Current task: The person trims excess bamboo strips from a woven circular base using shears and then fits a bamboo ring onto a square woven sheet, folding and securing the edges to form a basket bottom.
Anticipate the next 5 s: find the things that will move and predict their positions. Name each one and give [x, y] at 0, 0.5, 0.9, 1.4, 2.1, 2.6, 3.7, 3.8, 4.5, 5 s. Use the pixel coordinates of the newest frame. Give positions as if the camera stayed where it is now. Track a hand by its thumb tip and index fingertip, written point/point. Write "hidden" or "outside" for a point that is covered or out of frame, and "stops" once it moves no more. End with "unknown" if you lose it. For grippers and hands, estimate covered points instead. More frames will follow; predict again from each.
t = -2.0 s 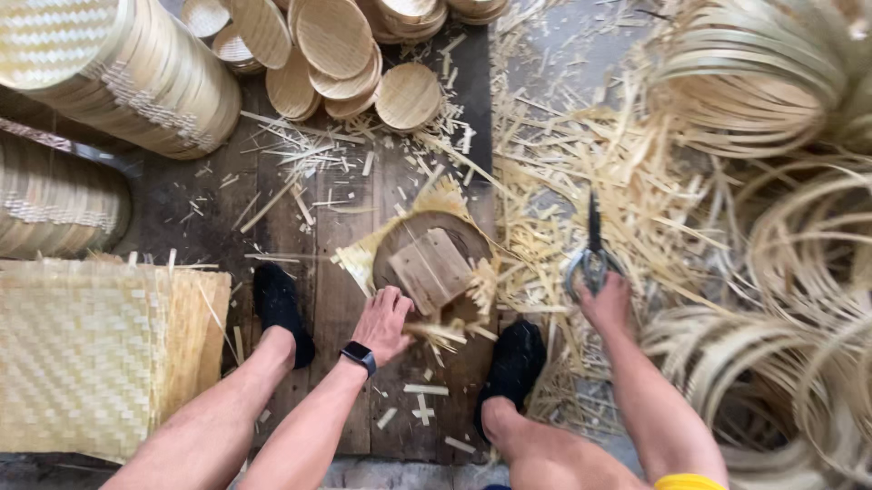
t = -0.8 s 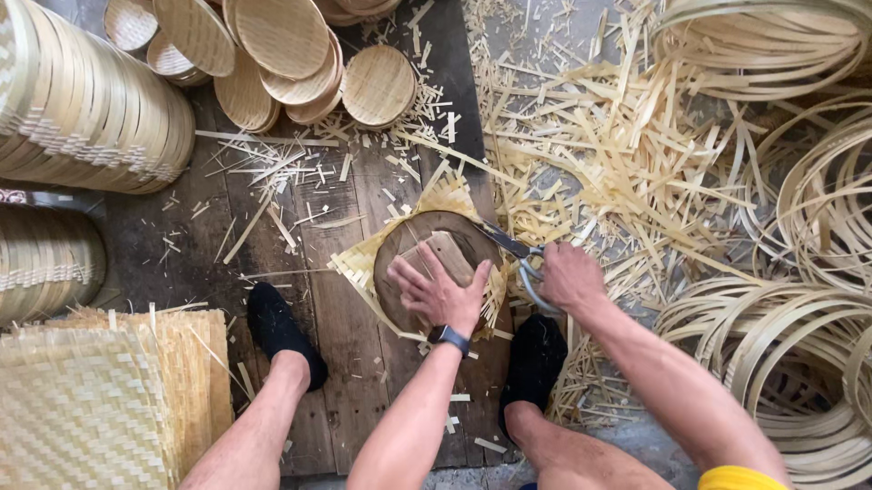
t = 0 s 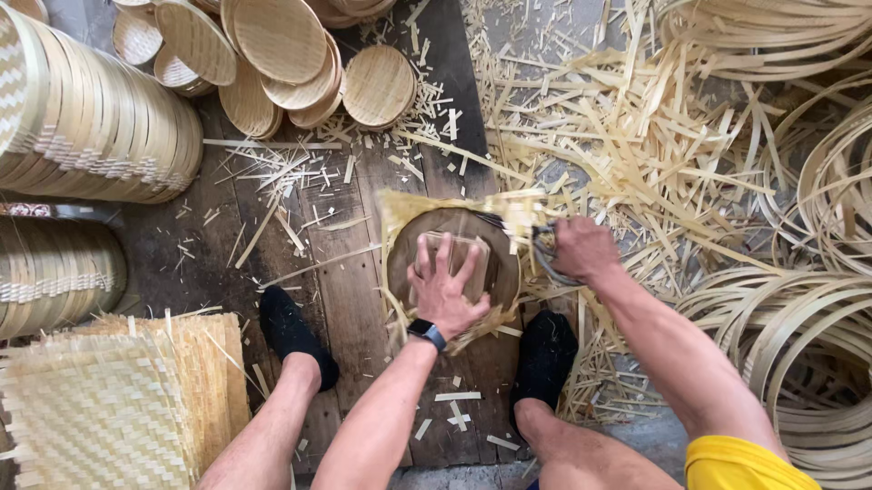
metal shears: [531, 231] [534, 231] [540, 229] [533, 231] [520, 232] [529, 240] [521, 235] [527, 242] [540, 252] [542, 252]
round woven bamboo tray: [452, 267] [453, 269] [455, 268] [455, 274] [454, 282] [451, 282] [444, 281] [449, 282] stops
round wooden mold with block handle: [452, 269] [456, 270] [456, 269] [456, 274] [456, 284] [452, 282] [446, 281] [450, 282] stops
left hand: [484, 301]/[477, 246] [466, 321]/[490, 269] [481, 310]/[463, 236] [488, 312]/[466, 240] [472, 328]/[485, 255] [496, 308]/[462, 244] [488, 276]/[417, 244] [492, 285]/[426, 242] [482, 312]/[442, 245] [473, 325]/[465, 251]
right hand: [550, 239]/[567, 230] [563, 238]/[570, 224] [568, 233]/[578, 243] [568, 239]/[580, 238] [550, 237]/[555, 233] [546, 246]/[554, 238] [549, 249]/[561, 229] [551, 239]/[554, 231] [566, 261]/[576, 241] [550, 254]/[562, 244]

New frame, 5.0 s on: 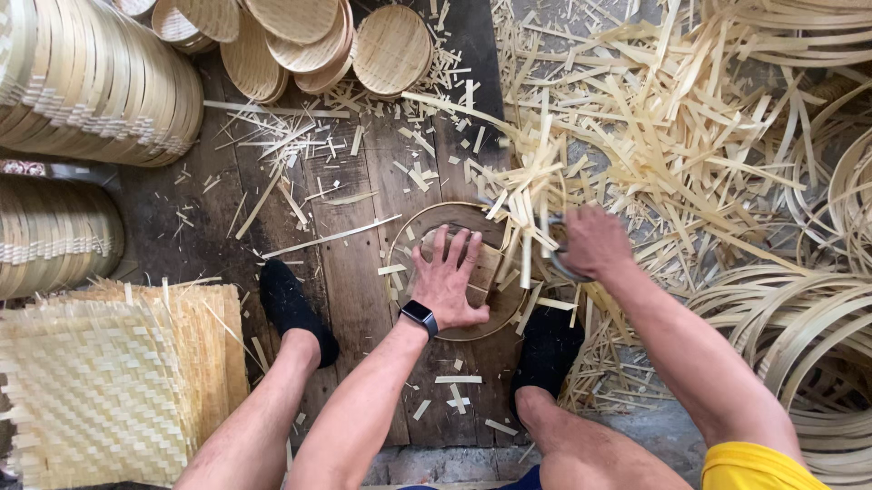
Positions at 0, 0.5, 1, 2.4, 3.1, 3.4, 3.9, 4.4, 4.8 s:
metal shears: [556, 238] [625, 185] [648, 197] stops
round woven bamboo tray: [456, 271] [458, 268] [474, 274] [469, 269] [463, 250] [450, 251] [448, 222] [451, 213] [441, 221]
round wooden mold with block handle: [458, 271] [459, 269] [468, 280] [470, 267] [463, 247] [454, 244] [477, 223] [478, 215] [509, 241]
left hand: [480, 310]/[477, 234] [478, 305]/[482, 233] [483, 209]/[475, 206] [412, 294]/[421, 290] [454, 307]/[455, 304] [418, 297]/[419, 297] [412, 266]/[415, 231] [409, 224]/[409, 201] [392, 228]/[390, 196]
right hand: [564, 241]/[577, 231] [613, 193]/[624, 196] [525, 263]/[532, 255] [526, 287]/[526, 298] [518, 280]/[518, 279] [487, 310]/[505, 224] [454, 270]/[510, 193] [452, 260]/[525, 187] [507, 279]/[532, 215]

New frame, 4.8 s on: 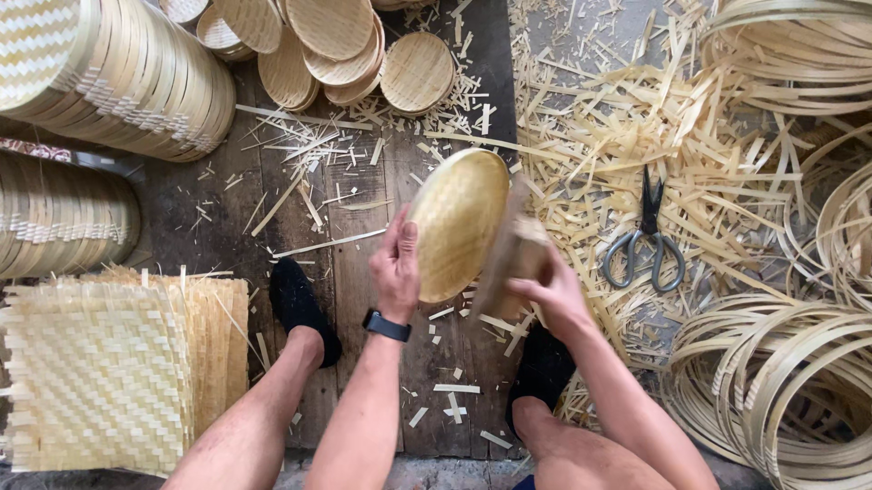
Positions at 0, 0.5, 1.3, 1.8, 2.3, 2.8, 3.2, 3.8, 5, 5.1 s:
round woven bamboo tray: [455, 225] [381, 221] [443, 250] [440, 237] [314, 85] outside outside [15, 53] stops
round wooden mold with block handle: [511, 256] [477, 232] [475, 216] stops
left hand: [407, 230]/[405, 203] [287, 195]/[306, 194] [369, 252]/[370, 245] [488, 301]/[492, 277] [284, 174]/[286, 155] [27, 94]/[36, 82] [34, 88]/[51, 79] [143, 201]/[68, 165] [197, 370]/[195, 362] [149, 375]/[150, 360]
right hand: [510, 288]/[535, 232] [515, 257]/[488, 253] [513, 279]/[514, 270] [515, 307]/[515, 307] [528, 296]/[527, 294] [533, 280]/[538, 278] [533, 275]/[539, 273] [535, 276]/[539, 271] [541, 296]/[540, 293] [541, 295]/[538, 292]

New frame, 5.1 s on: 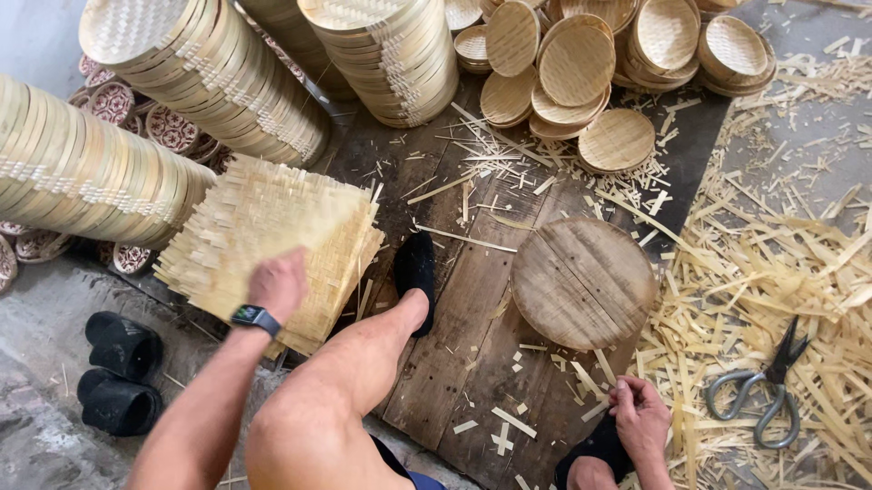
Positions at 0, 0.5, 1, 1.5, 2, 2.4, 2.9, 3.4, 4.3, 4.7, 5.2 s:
square woven bamboo sheet: [279, 238] [600, 285] [579, 295] [569, 304] [573, 293] [572, 286] [583, 283] [567, 295] stops
thin bamboo ring: hidden hidden hidden hidden hidden hidden outside outside [637, 364] [631, 366] [630, 316]
left hand: [303, 257]/[307, 246] [526, 334]/[535, 329] [518, 274]/[511, 269] [505, 284]/[496, 286] [532, 360]/[577, 322] [537, 355]/[578, 319] [560, 366]/[605, 318] [633, 350]/[619, 304] [556, 272]/[558, 295] [554, 271]/[551, 292] [523, 258]/[525, 288]
right hand: [621, 383]/[618, 380] [695, 350]/[657, 327] [634, 324]/[650, 334] [632, 332]/[636, 341] [630, 331]/[638, 347] [632, 326]/[641, 346] outside outside [789, 365]/[770, 396] [760, 351]/[738, 376] [758, 377]/[734, 390]

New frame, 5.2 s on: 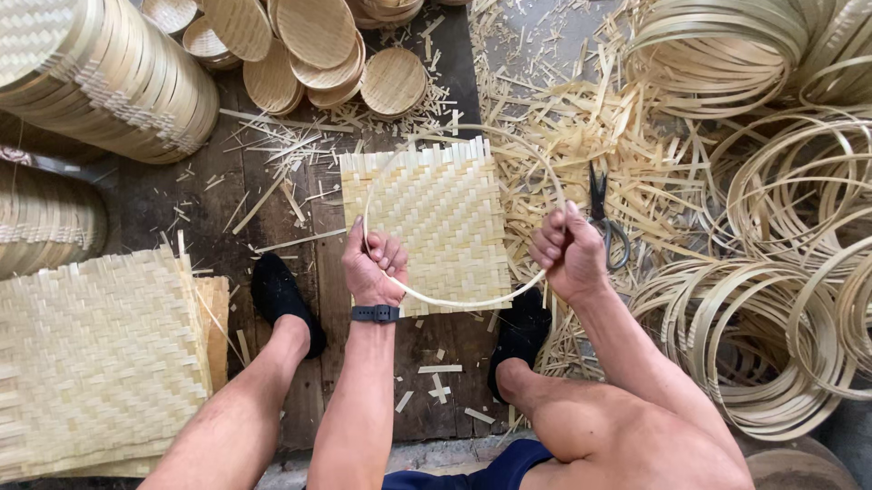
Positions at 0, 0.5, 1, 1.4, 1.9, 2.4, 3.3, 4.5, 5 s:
thin bamboo ring: [463, 215] [446, 209] [430, 237] [430, 234] [430, 233] [432, 239] [441, 230] [434, 231] [437, 236]
left hand: [353, 219]/[370, 245] [343, 222]/[357, 218] [368, 247]/[360, 243] [367, 241]/[359, 239] [368, 245]/[359, 242] [368, 244]/[358, 243] [422, 168]/[419, 168] [428, 165]/[413, 184] [409, 152]/[406, 163]
right hand: [571, 205]/[561, 225] [535, 208]/[537, 190] [493, 225]/[496, 219] [494, 222]/[497, 216] [493, 221]/[497, 216] [493, 225]/[499, 220] [415, 297]/[413, 249] [460, 176]/[456, 176] [416, 163]/[425, 175]

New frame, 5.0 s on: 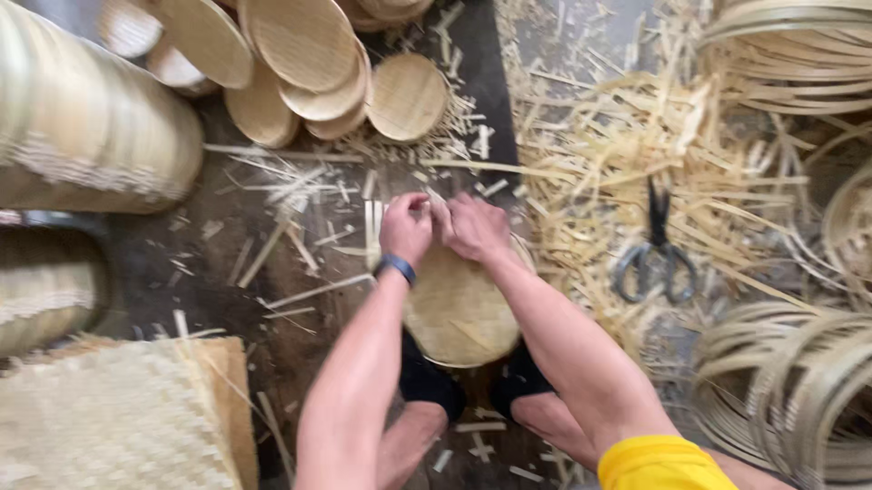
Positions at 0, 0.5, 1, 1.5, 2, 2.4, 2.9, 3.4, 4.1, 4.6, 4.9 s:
metal shears: [657, 245] [657, 245] [657, 245] [636, 245] [630, 296] [599, 308] [554, 278] [561, 264] [560, 263] [550, 255] [546, 250]
round wooden mold with block handle: hidden hidden hidden [432, 283] [444, 287] [461, 294] [464, 294] [477, 292] [475, 297] stops
square woven bamboo sheet: [461, 289] [454, 290] [436, 302] [425, 287] [435, 288] [459, 290] [466, 290] [481, 295] [481, 300] [474, 303] [473, 302]
thin bamboo ring: [462, 290] [456, 290] [435, 289] [436, 284] [444, 290] [461, 294] [464, 295] [477, 294] [475, 299] stops
left hand: [426, 192]/[423, 200] [392, 228]/[398, 244] [411, 260]/[366, 256] [401, 343]/[408, 331] [495, 310]/[429, 247] [462, 353]/[486, 273] [497, 314]/[453, 249] [492, 328]/[484, 250] [485, 342]/[503, 258] [500, 332]/[459, 254] [491, 336]/[465, 254]
right hand: [435, 205]/[446, 212] [412, 216]/[445, 218] [698, 252]/[703, 249] [616, 279]/[653, 260] [606, 318]/[622, 326] [582, 321]/[601, 313] [552, 292]/[576, 281] [575, 271]/[590, 263] [570, 259]/[579, 260] [575, 263]/[574, 265] [584, 269]/[584, 259]

